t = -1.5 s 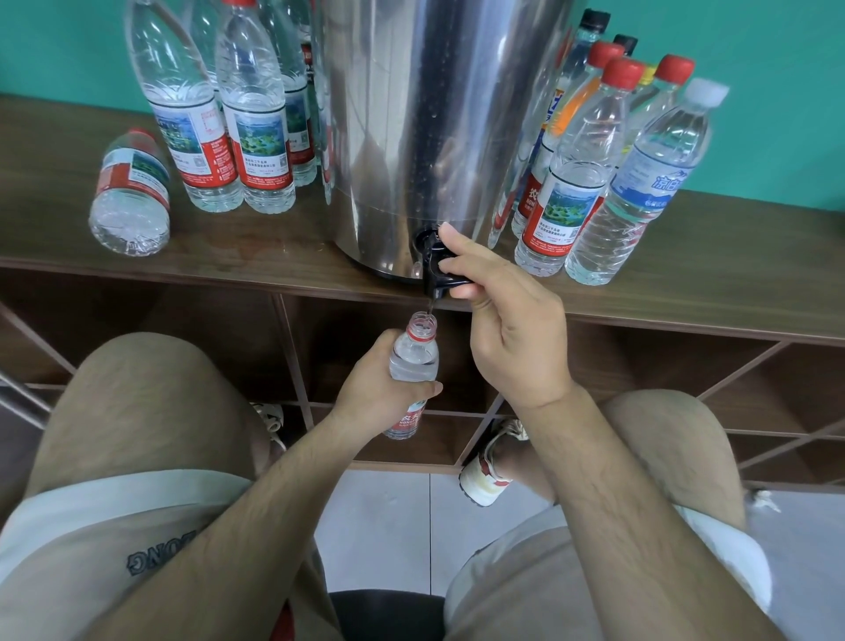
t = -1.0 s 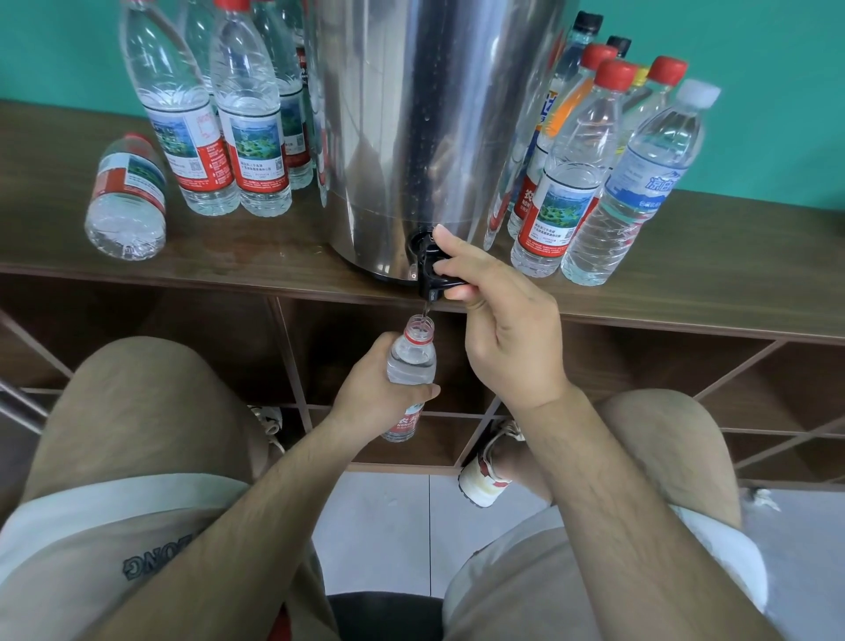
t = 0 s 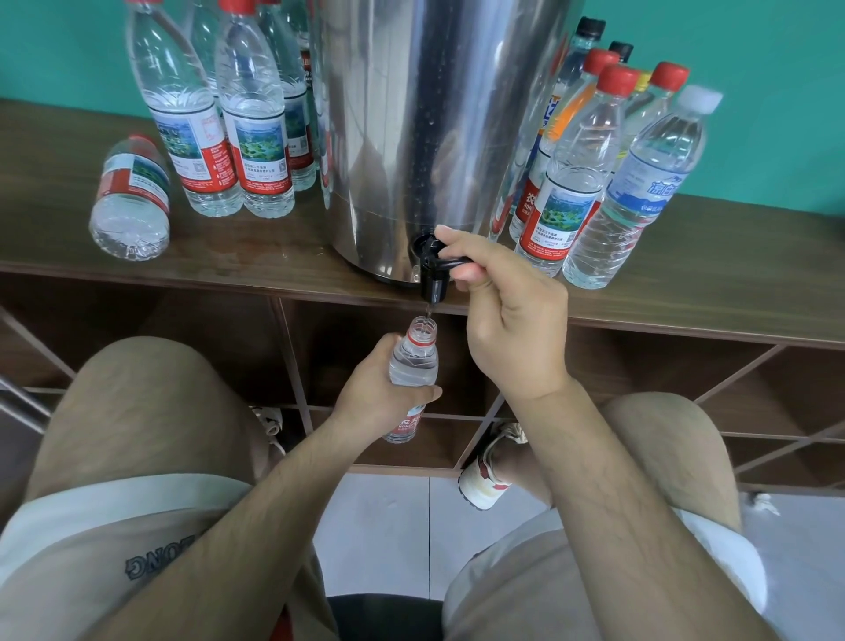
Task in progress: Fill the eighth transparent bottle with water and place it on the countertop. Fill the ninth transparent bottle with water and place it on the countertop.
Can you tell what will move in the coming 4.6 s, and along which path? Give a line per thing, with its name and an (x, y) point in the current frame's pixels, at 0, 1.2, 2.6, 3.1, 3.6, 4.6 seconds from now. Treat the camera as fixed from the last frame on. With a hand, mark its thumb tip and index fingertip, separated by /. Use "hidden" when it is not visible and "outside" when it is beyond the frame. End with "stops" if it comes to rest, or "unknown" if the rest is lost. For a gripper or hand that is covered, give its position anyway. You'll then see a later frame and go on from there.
clear water bottle with red label: (411, 379) (413, 381) (430, 434) (298, 281) (232, 157) (234, 142)
red bottle cap: hidden (456, 326) (486, 333) (306, 125) (198, 25) (204, 18)
black dispenser tap lever: (449, 259) (438, 227) stops
left hand: (440, 389)/(418, 347) (443, 391)/(421, 346) (484, 443)/(473, 372) (355, 270)/(318, 193) (269, 126)/(226, 88) (112, 207)/(136, 206)
right hand: (481, 260)/(455, 243) (444, 340)/(453, 304) (464, 312)/(514, 361) (254, 94)/(356, 155) (157, 45)/(209, 25) (130, 194)/(151, 192)

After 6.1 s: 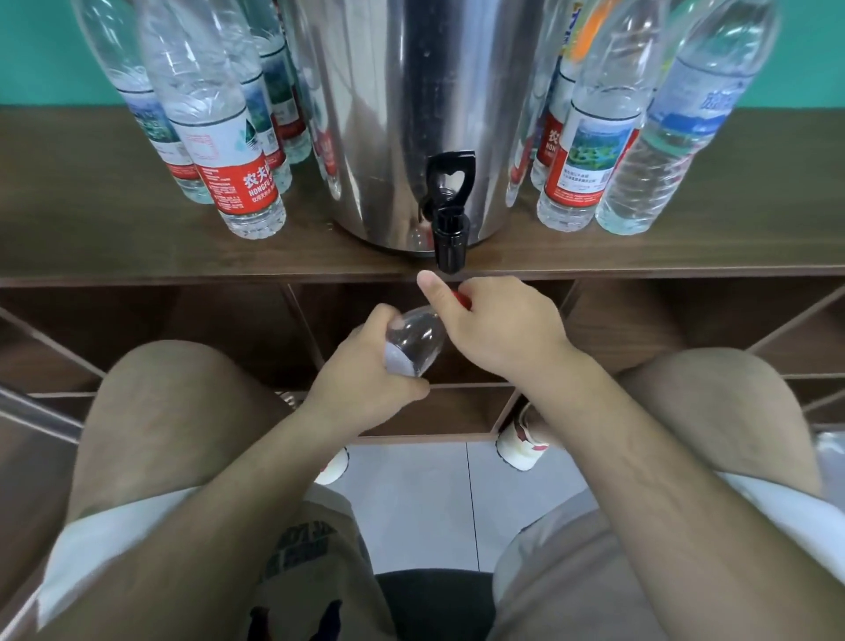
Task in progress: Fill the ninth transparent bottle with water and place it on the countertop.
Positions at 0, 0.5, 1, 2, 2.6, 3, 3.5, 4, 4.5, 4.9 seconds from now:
clear water bottle with red label: (396, 359) (398, 372) (422, 357) (442, 345) stops
red bottle cap: (461, 300) (465, 299) (510, 246) hidden (511, 239) stops
black dispenser tap lever: (450, 178) (450, 178) (450, 178) (446, 224) (450, 245) stops
left hand: (429, 389)/(410, 333) (433, 387)/(432, 338) (454, 370)/(440, 317) (472, 362)/(454, 300) (471, 360)/(455, 294) (471, 362)/(455, 307) (466, 373)/(452, 309) stops
right hand: (426, 272)/(467, 333) (462, 307)/(448, 298) (505, 250)/(519, 245) (483, 240)/(433, 224) (442, 296)/(445, 271) (434, 304)/(448, 280) (429, 317)/(446, 298) stops

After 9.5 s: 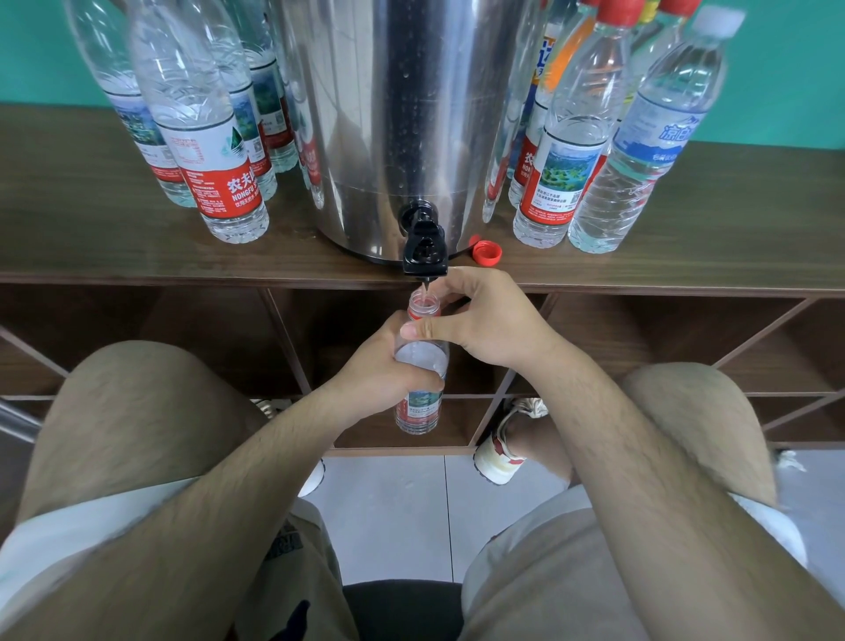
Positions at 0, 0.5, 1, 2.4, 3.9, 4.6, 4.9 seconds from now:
right hand: (405, 328)/(416, 307) (405, 327)/(417, 307) (405, 326)/(415, 306) (406, 316)/(418, 296) (395, 312)/(438, 318) stops

